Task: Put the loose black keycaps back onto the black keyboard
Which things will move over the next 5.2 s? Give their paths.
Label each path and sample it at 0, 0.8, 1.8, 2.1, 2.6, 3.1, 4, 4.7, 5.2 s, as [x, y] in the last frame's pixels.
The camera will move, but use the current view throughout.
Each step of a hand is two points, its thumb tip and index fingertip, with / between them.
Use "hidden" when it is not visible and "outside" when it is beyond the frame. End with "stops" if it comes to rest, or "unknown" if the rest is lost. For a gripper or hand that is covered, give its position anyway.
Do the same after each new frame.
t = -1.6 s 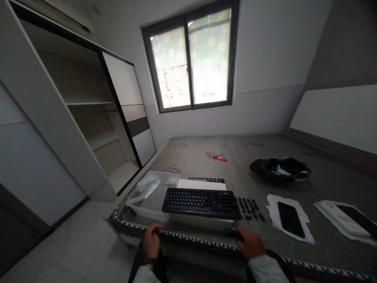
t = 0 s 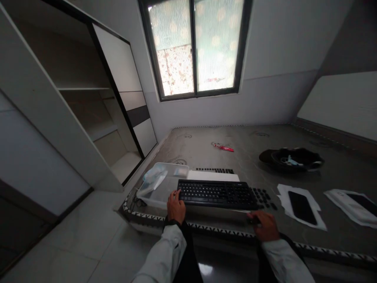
black stick-shaped keycap tool: [256, 220] [219, 171] [209, 171] [210, 170] [207, 169] [199, 169] [196, 179] [213, 169] [212, 170]
small black keycap: hidden [211, 174] [204, 176] [205, 174] [202, 174] hidden hidden hidden hidden
right hand: [250, 216]/[250, 216] [217, 164]/[215, 173] [206, 167]/[206, 175] [206, 166]/[207, 174] [201, 167]/[203, 175] [194, 170]/[197, 175] [193, 179]/[197, 184] [205, 168]/[210, 176] [205, 168]/[208, 176]

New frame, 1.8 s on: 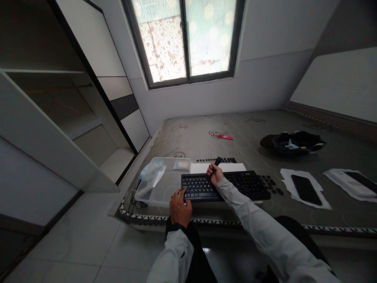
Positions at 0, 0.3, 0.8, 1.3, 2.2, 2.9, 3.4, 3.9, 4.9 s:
black stick-shaped keycap tool: [216, 164] [217, 162] [213, 162] [204, 162] [202, 174] [220, 161] [219, 162] [211, 176] [229, 174]
right hand: [212, 159]/[213, 168] [212, 158]/[213, 167] [207, 160]/[209, 168] [199, 164]/[202, 169] [198, 174]/[204, 179] [212, 161]/[217, 169] [212, 160]/[215, 169] [210, 181]/[212, 178] [219, 179]/[219, 175]

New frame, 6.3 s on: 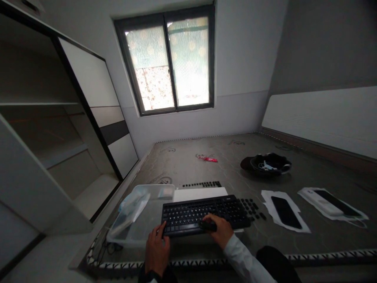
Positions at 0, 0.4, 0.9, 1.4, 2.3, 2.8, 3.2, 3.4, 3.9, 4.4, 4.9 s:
black stick-shaped keycap tool: [208, 226] [210, 228] [212, 233] [217, 209] [202, 180] [200, 183] [199, 183] [199, 183] [199, 182] [200, 183] [205, 172]
right hand: [210, 230]/[203, 223] [214, 232]/[205, 221] [214, 234]/[207, 226] [213, 206]/[211, 203] [204, 186]/[204, 183] [204, 187]/[203, 184] [204, 187]/[203, 185] [204, 187]/[203, 184] [204, 186]/[203, 184] [204, 186]/[203, 184] [203, 174]/[203, 176]

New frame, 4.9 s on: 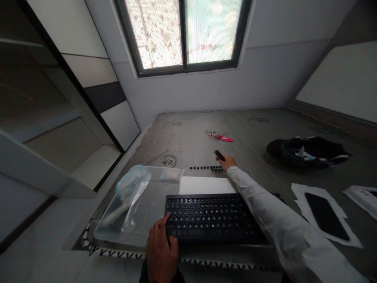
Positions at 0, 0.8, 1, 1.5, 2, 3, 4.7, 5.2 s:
black stick-shaped keycap tool: [220, 156] [227, 184] [215, 185] [209, 187] [203, 183] [196, 186] [209, 190] [200, 196]
small black keycap: hidden [219, 189] [205, 192] [201, 193] [194, 193] hidden hidden hidden
left hand: [168, 234]/[168, 216] [169, 242]/[168, 222] [168, 242]/[168, 222] [169, 239]/[169, 221] [169, 240]/[169, 221] [168, 241]/[169, 221] [170, 242]/[171, 221] [170, 245]/[171, 223]
right hand: [218, 158]/[217, 160] [219, 180]/[219, 189] [211, 178]/[211, 189] [203, 181]/[205, 191] [194, 184]/[196, 190] [188, 190]/[192, 196] [197, 186]/[202, 196] [196, 205]/[200, 202]

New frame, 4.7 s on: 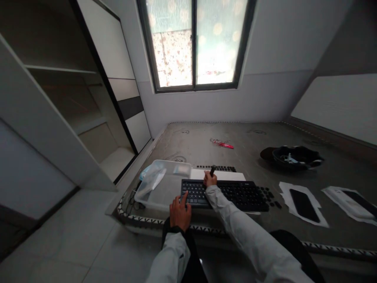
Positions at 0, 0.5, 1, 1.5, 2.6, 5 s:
black stick-shaped keycap tool: [211, 172] [205, 178] [202, 182] [204, 178] [215, 164] [211, 164]
right hand: [203, 169]/[207, 177] [202, 184]/[205, 182] [203, 189]/[202, 185] [205, 184]/[203, 182] [216, 169]/[216, 167] [214, 170]/[213, 167]

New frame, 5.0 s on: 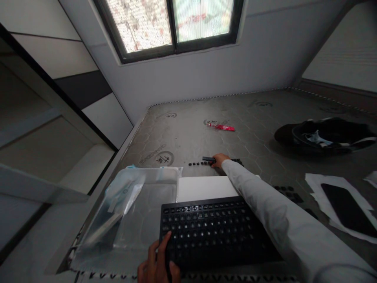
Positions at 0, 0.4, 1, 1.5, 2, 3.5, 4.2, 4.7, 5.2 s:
black stick-shaped keycap tool: [209, 159] [210, 155] [214, 155] [218, 201] [215, 201] [190, 198] [185, 213] [199, 203] [208, 195]
left hand: [164, 259]/[167, 234] [165, 259]/[167, 234] [165, 262]/[167, 237] [166, 278]/[164, 248] [166, 278]/[165, 249] [166, 276]/[166, 249] stops
right hand: [213, 167]/[212, 163] [209, 159]/[212, 158] [207, 159]/[210, 164] [207, 200]/[206, 205] [205, 195]/[206, 205] [178, 205]/[186, 206] [178, 215]/[189, 224] [186, 205]/[194, 215] [197, 200]/[206, 208]

